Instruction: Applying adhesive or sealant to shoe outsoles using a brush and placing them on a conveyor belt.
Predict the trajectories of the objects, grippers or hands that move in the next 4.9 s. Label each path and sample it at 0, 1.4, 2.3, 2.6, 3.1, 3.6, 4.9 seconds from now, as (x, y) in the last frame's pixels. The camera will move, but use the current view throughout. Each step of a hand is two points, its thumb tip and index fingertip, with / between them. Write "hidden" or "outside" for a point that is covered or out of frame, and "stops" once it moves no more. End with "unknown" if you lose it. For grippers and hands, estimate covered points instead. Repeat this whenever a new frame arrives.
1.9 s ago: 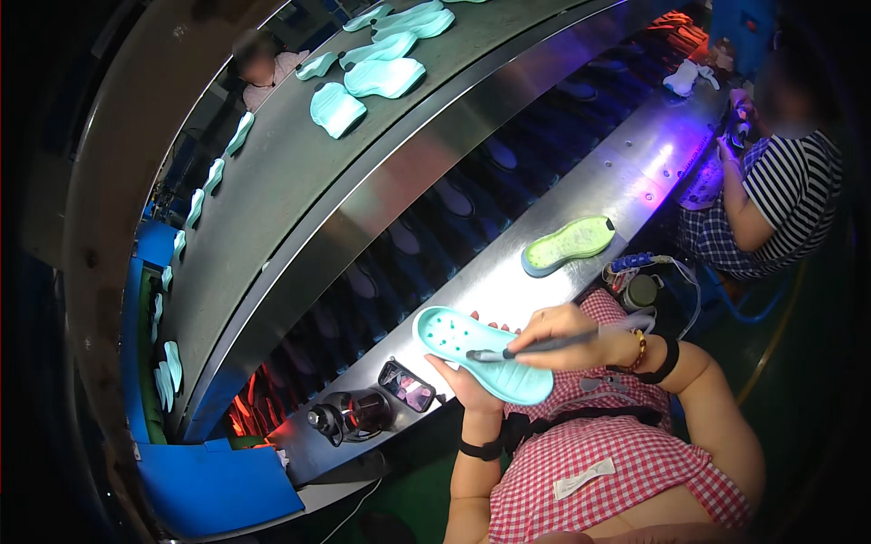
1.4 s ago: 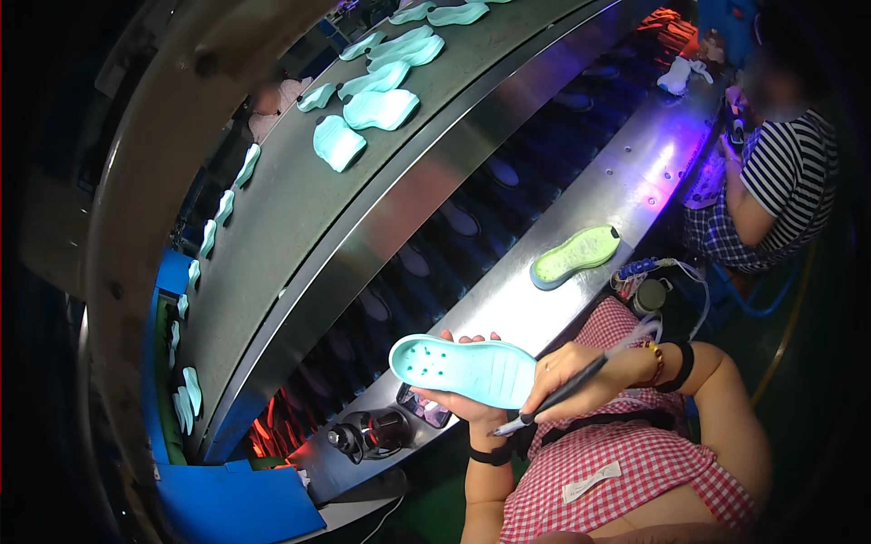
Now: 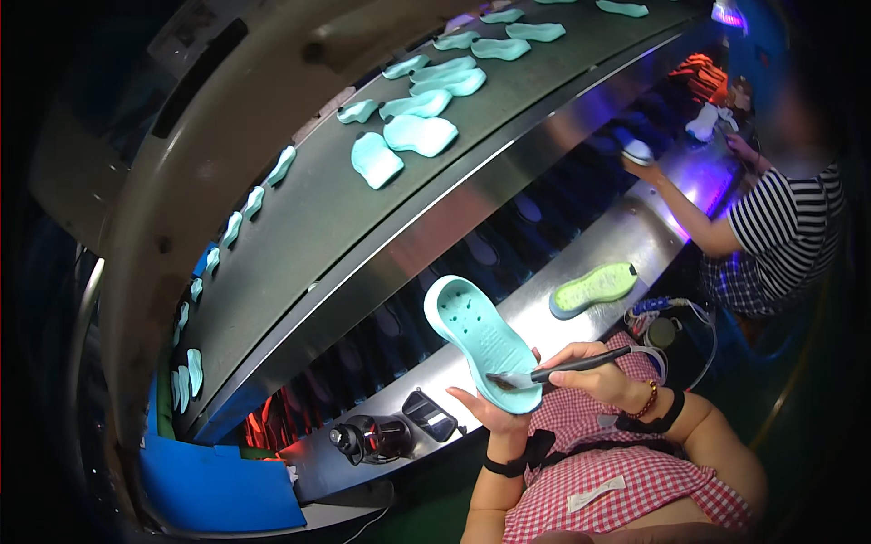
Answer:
black-handled adhesive brush: (561, 369) (594, 364) (583, 331) (595, 322) (608, 301) (629, 299) (644, 277)
mint-blue shoe outsole: (483, 343) (541, 332) (549, 338) (533, 344) (205, 329) (211, 323) (211, 323)
left hand: (442, 391)/(486, 335) (480, 340)/(529, 331) (500, 349)/(548, 343) (493, 363)/(537, 346) (208, 360)/(238, 336) (327, 258)/(293, 271) (288, 268)/(264, 265)
right hand: (554, 380)/(545, 371) (589, 382)/(569, 381) (587, 346)/(570, 341) (575, 337)/(564, 329) (616, 295)/(603, 292) (626, 296)/(617, 293) (647, 274)/(639, 270)

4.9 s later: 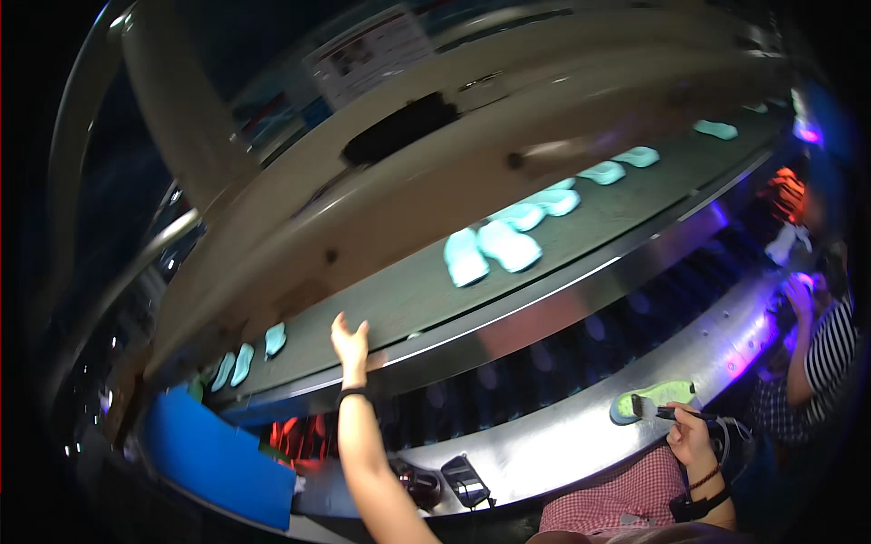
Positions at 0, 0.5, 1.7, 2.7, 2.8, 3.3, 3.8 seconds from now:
mint-blue shoe outsole: (464, 256) (465, 254) (428, 270) (428, 270) (428, 270) (453, 264) (460, 409)
mint-blue shoe outsole: (517, 216) (517, 216) (531, 188) (491, 233) (495, 231) (562, 216) (562, 216)
left hand: (362, 325)/(341, 315) (480, 261)/(469, 258) (556, 206)/(538, 189) (488, 258)/(469, 243) (493, 258)/(479, 240) (463, 287)/(449, 285) (445, 457)/(476, 428)

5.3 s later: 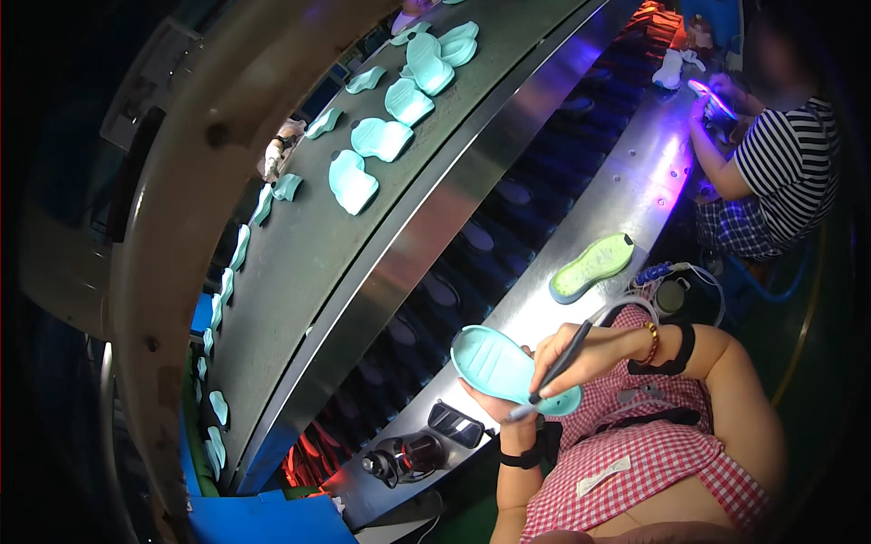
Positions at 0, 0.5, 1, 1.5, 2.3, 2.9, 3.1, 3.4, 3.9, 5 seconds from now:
black-handled adhesive brush: (555, 371) (574, 373) (565, 351) (593, 362) (627, 342) (597, 319) (601, 371) (596, 335) (611, 302) (614, 313)
mint-blue shoe outsole: (510, 370) (471, 388) (475, 365) (520, 332) (558, 353) (550, 355) (536, 351) (541, 343) (514, 345) (516, 293)
left hand: (459, 381)/(489, 343) (428, 414)/(450, 362) (439, 398)/(462, 342) (488, 364)/(515, 335) (505, 383)/(530, 363) (487, 356)/(522, 316) (479, 362)/(516, 321) (478, 365)/(517, 312) (450, 379)/(477, 318) (486, 335)/(511, 298)
right hand: (547, 391)/(532, 383) (568, 391)/(550, 385) (563, 360)/(549, 357) (585, 380)/(568, 376) (620, 362)/(600, 361) (589, 338)/(579, 328) (600, 378)/(590, 371) (597, 358)/(584, 349) (610, 341)/(596, 334) (606, 333)/(590, 324)

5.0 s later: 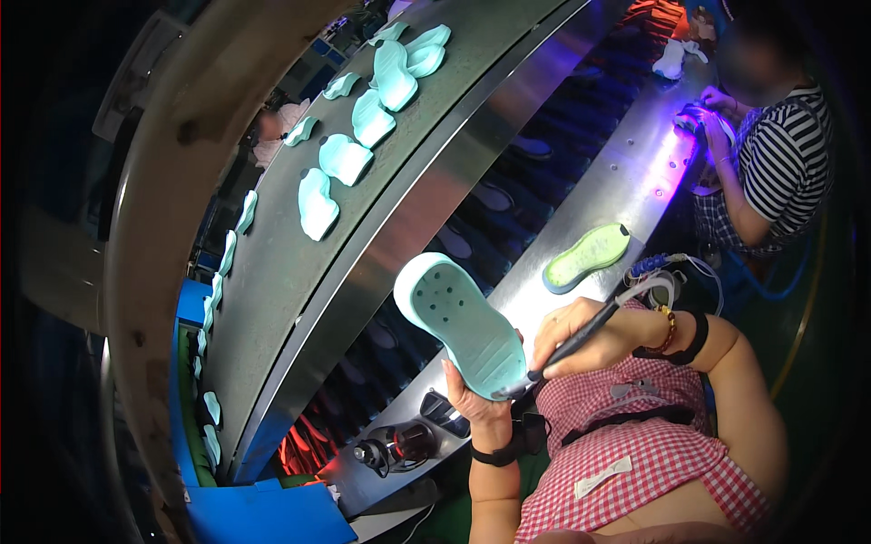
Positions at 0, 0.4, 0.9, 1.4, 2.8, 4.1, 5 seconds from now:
black-handled adhesive brush: (562, 350) (570, 358) (597, 341) (597, 332) (603, 287) (579, 308) (588, 344)
mint-blue shoe outsole: (461, 325) (510, 312) (546, 343) (531, 342) (215, 383) stops
mint-blue shoe outsole: (317, 204) (317, 204) (317, 204) (317, 204) (317, 204) (551, 353) (539, 345)
left hand: (437, 360)/(464, 323) (469, 339)/(503, 318) (514, 345)/(539, 345) (500, 354)/(524, 342) (274, 303)/(276, 295) (492, 362)/(536, 324) (481, 366)/(510, 322)
right hand: (551, 369)/(535, 360) (574, 379)/(553, 378) (604, 358)/(579, 366) (597, 354)/(579, 349) (604, 289)/(593, 283) (576, 317)/(565, 308) (582, 366)/(562, 359)

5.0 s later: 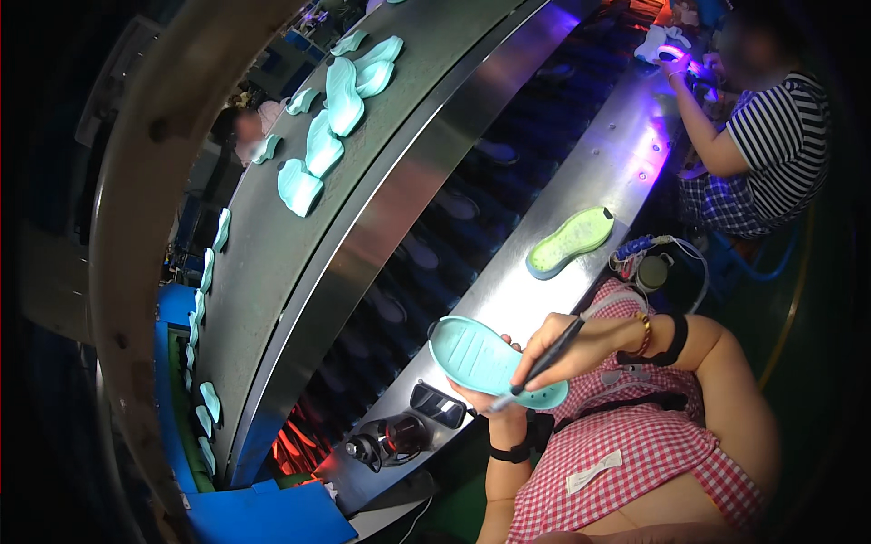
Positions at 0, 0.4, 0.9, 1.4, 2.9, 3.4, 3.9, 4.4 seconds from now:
black-handled adhesive brush: (540, 363) (547, 343) (563, 342) (562, 345) (601, 324) (576, 326) (568, 316) (555, 306)
mint-blue shoe outsole: (493, 362) (459, 368) (447, 369) (452, 363) (521, 334) (491, 327) (507, 336) (510, 330)
left hand: (442, 379)/(469, 336) (413, 396)/(436, 339) (397, 406)/(416, 343) (396, 399)/(418, 333) (468, 362)/(501, 341) (438, 344)/(491, 304) (459, 339)/(491, 301) (451, 350)/(484, 301)
right hand: (534, 385)/(513, 378) (544, 369)/(524, 360) (551, 371)/(532, 366) (555, 363)/(536, 359) (602, 337)/(582, 336) (577, 347)/(555, 335) (567, 329)/(551, 316) (551, 325)/(539, 313)

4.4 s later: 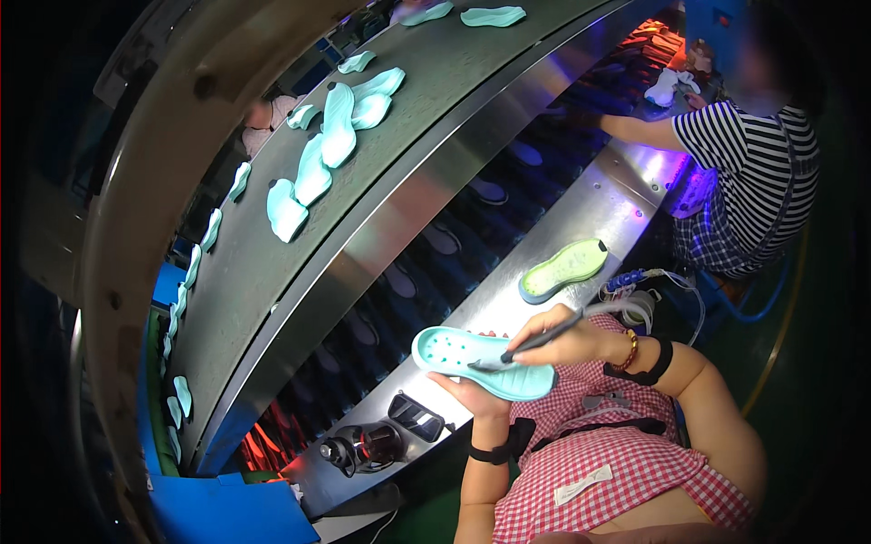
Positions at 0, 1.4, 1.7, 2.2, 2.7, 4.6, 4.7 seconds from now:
black-handled adhesive brush: (528, 344) (559, 369) (549, 336) (558, 342) (573, 344) (593, 279) (597, 276)
mint-blue shoe outsole: (483, 363) (455, 348) (463, 318) (466, 305) (510, 296) (187, 380) (192, 356)
left hand: (425, 376)/(461, 332) (384, 384)/(428, 329) (415, 372)/(439, 324) (428, 362)/(451, 318) (455, 337)/(489, 315) (214, 377)/(218, 353) (214, 352)/(219, 337)
right hand: (523, 362)/(512, 349) (559, 390)/(542, 385) (547, 346)/(533, 341) (549, 366)/(532, 361) (573, 370)/(554, 365) (601, 271)/(591, 266) (600, 274)/(590, 267)

